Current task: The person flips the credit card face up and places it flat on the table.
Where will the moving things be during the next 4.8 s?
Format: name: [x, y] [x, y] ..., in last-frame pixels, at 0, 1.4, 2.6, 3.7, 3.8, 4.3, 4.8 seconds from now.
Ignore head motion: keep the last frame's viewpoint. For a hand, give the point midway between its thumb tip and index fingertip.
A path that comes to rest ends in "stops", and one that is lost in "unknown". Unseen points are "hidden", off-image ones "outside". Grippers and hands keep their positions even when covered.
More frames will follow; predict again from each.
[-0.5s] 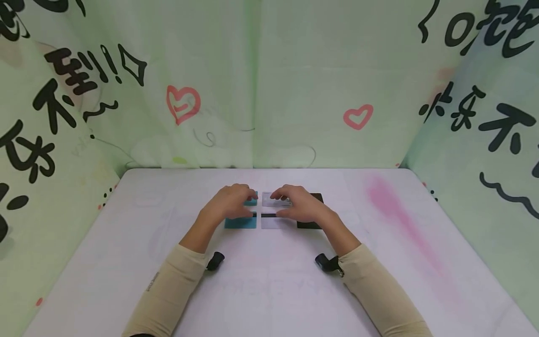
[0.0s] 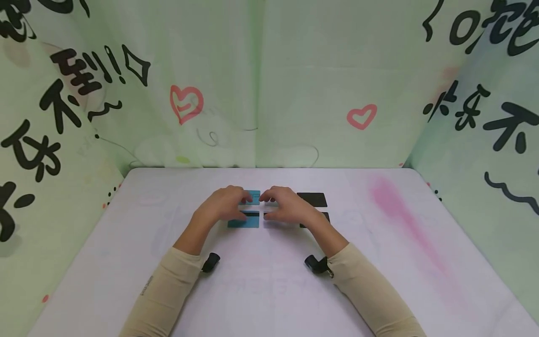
left hand: [257, 210] [246, 217] [245, 219] [244, 218] [245, 219] [248, 224] [248, 227]
right hand: [270, 208] [261, 219] [261, 220] [261, 222] stops

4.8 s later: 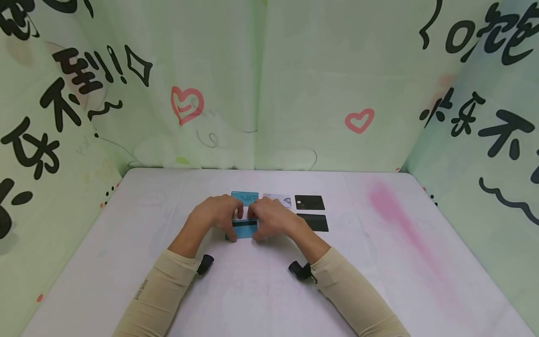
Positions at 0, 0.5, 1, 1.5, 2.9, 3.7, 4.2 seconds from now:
blue credit card: [242, 229] [242, 228] [243, 225] [244, 218] [254, 211] stops
left hand: [246, 228] [246, 228] [245, 224] [247, 218] [249, 214] [248, 213] [250, 208]
right hand: [259, 226] [259, 225] [260, 223] [263, 215] [266, 204] [263, 204] [260, 208]

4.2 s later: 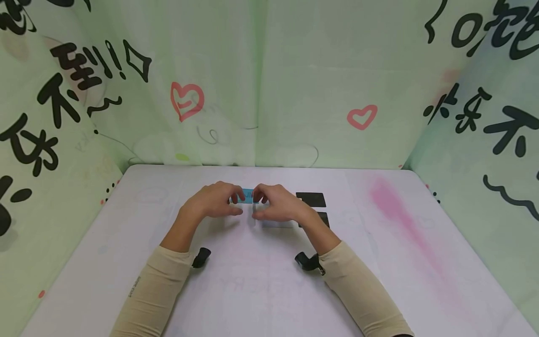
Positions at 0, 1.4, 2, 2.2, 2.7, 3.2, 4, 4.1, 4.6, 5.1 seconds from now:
blue credit card: [253, 206] [249, 205] [247, 207] [247, 209] [243, 209] [243, 207] [242, 211] stops
left hand: [250, 206] [254, 203] [246, 207] [244, 209] [241, 209] [240, 208] [239, 211] stops
right hand: [261, 205] [259, 209] [259, 210] [259, 210] [256, 209] [255, 209] [255, 211] stops

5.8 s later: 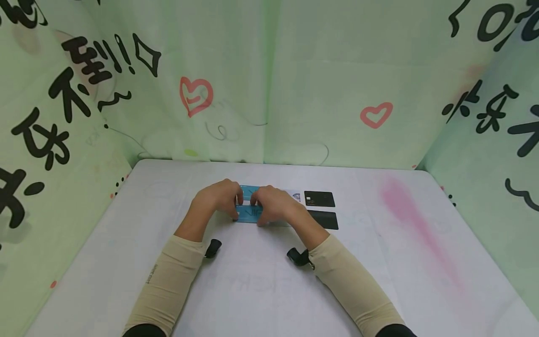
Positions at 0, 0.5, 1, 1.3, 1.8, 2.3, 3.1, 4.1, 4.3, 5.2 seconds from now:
left hand: [247, 212] [250, 209] [259, 208] [269, 208] [279, 210] [284, 215] stops
right hand: [262, 213] [263, 212] [274, 209] [283, 209] [295, 212] [302, 216] stops

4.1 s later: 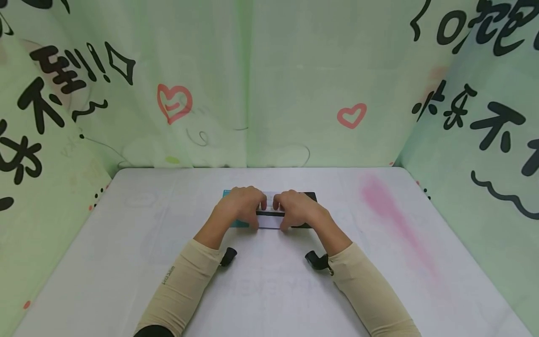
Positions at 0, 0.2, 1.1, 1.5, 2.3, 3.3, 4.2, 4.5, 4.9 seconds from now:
pale lavender credit card: [270, 220] [270, 220] [270, 217] [272, 215] [274, 214] [280, 213] [284, 211] stops
right hand: [285, 218] [286, 218] [288, 216] [290, 215] [291, 213] [297, 210] [299, 207] stops

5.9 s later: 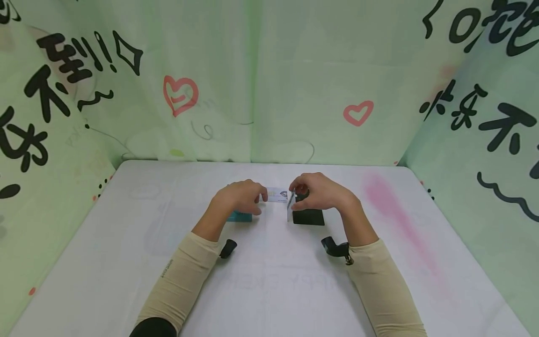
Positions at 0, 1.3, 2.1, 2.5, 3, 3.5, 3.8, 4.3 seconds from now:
pale lavender credit card: [291, 205] [288, 204] [287, 204] [286, 203] [285, 203] [283, 204] stops
right hand: [298, 199] [293, 204] [291, 209] stops

